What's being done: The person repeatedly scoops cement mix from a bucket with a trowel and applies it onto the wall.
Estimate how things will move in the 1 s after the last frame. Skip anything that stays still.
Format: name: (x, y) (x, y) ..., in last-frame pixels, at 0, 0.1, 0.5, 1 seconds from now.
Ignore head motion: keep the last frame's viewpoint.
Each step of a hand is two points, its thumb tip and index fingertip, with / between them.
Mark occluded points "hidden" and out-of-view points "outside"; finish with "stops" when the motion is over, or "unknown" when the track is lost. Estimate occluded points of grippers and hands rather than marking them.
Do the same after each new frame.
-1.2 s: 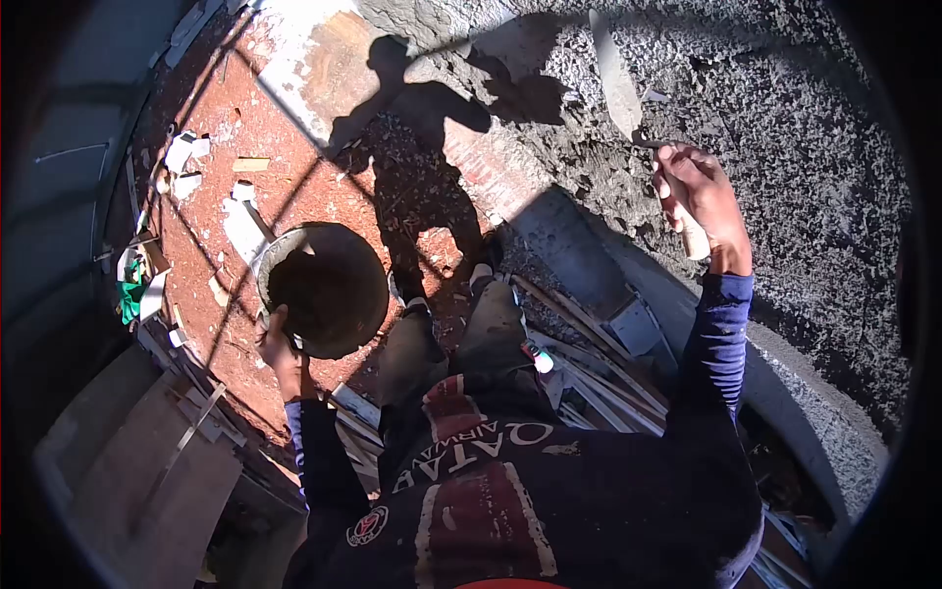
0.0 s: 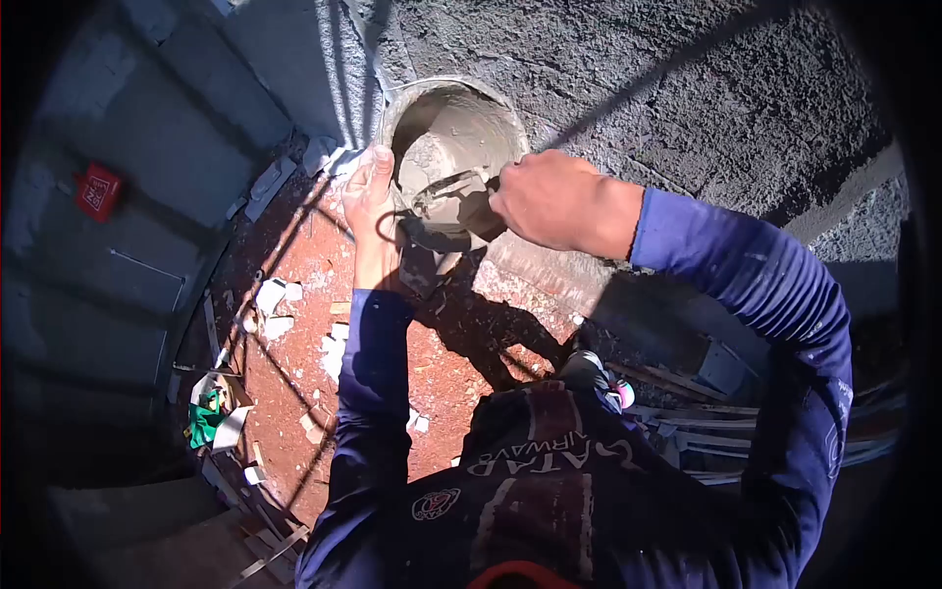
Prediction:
metal trowel with wooden handle: (468, 199) (473, 121) (472, 231) (470, 226)
left hand: (383, 147)/(401, 145) (392, 155)/(401, 147) (393, 167)/(390, 145) (390, 173)/(385, 153)
right hand: (496, 215)/(503, 211) (515, 202)/(525, 200) (528, 230)/(541, 233) (524, 221)/(534, 218)

